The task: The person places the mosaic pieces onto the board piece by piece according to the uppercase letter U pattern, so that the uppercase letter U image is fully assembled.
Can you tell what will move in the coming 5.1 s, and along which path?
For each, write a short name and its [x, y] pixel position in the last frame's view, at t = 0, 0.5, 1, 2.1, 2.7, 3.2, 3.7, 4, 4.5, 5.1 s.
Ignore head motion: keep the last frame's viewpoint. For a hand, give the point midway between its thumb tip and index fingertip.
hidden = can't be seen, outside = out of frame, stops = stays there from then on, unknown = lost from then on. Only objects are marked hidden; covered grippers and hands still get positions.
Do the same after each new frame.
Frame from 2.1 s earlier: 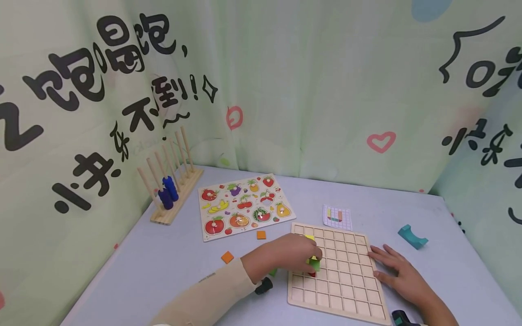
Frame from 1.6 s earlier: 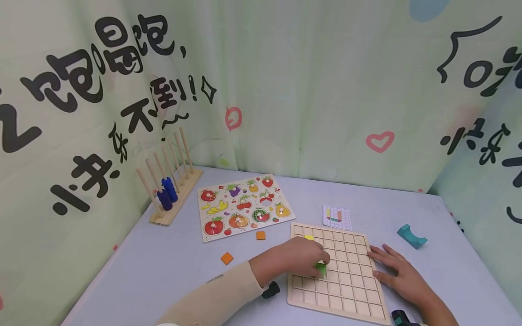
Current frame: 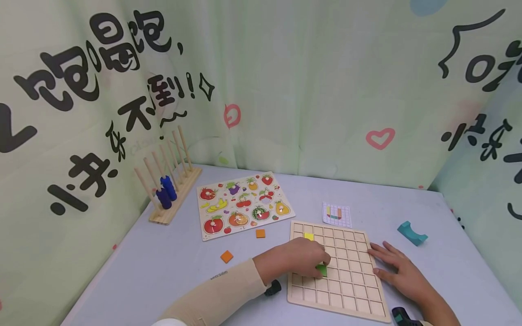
green square tile: hidden hidden hidden [272, 266] [270, 267] [268, 265] [268, 261] [273, 259] [284, 254] [299, 256]
left hand: [329, 271] [328, 272] [320, 267] [283, 268] [278, 268] [278, 267] [279, 262] [283, 259] [293, 256] [307, 257]

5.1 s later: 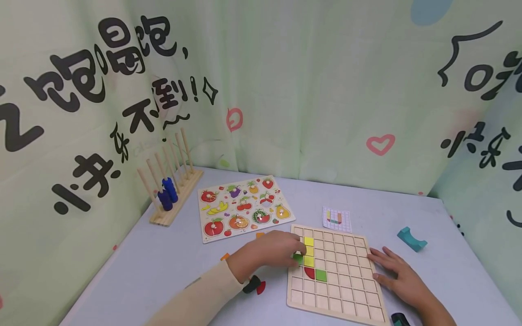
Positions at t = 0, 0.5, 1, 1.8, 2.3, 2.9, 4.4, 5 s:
green square tile: [299, 259] [308, 262] [319, 268] [329, 272] [331, 275] stops
left hand: [307, 260] [316, 264] [327, 270] [338, 274] [339, 277] [340, 278] [333, 273] [305, 264]

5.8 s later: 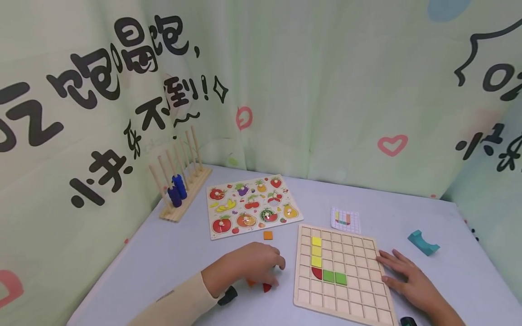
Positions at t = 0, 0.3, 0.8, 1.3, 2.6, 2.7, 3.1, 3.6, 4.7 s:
red quarter-circle tile: [267, 287] [267, 287] [268, 284] [271, 280] [265, 273] [265, 273] [269, 270] [276, 264] [310, 261]
left hand: [288, 277] [281, 283] [276, 285] [278, 282] [275, 278] [274, 278] [277, 275] [286, 270] [316, 265]

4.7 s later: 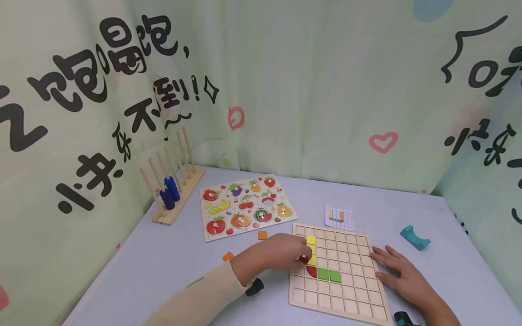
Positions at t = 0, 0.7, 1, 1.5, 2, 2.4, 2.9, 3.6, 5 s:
red quarter-circle tile: [304, 260] [326, 268] [333, 271] [342, 274] [347, 278] stops
left hand: [311, 264] [333, 271] [339, 273] [348, 277] [353, 281] [356, 280] [357, 278] [352, 269] [280, 240]

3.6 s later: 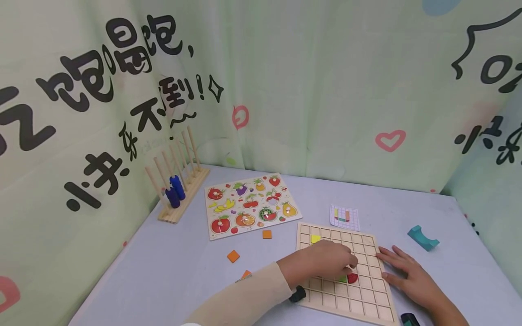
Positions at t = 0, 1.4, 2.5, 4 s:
orange square tile: [267, 234] hidden [267, 236] [284, 238]
left hand: [357, 270] [285, 240] [276, 236] [292, 238]

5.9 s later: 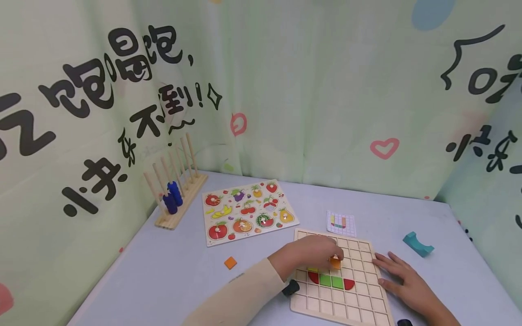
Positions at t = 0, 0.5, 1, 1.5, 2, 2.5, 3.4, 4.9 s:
orange square tile: [335, 264] [341, 269] [346, 272] stops
left hand: [342, 264] [350, 270] [354, 271] [356, 273] [358, 275] [360, 278] [317, 264] [260, 279]

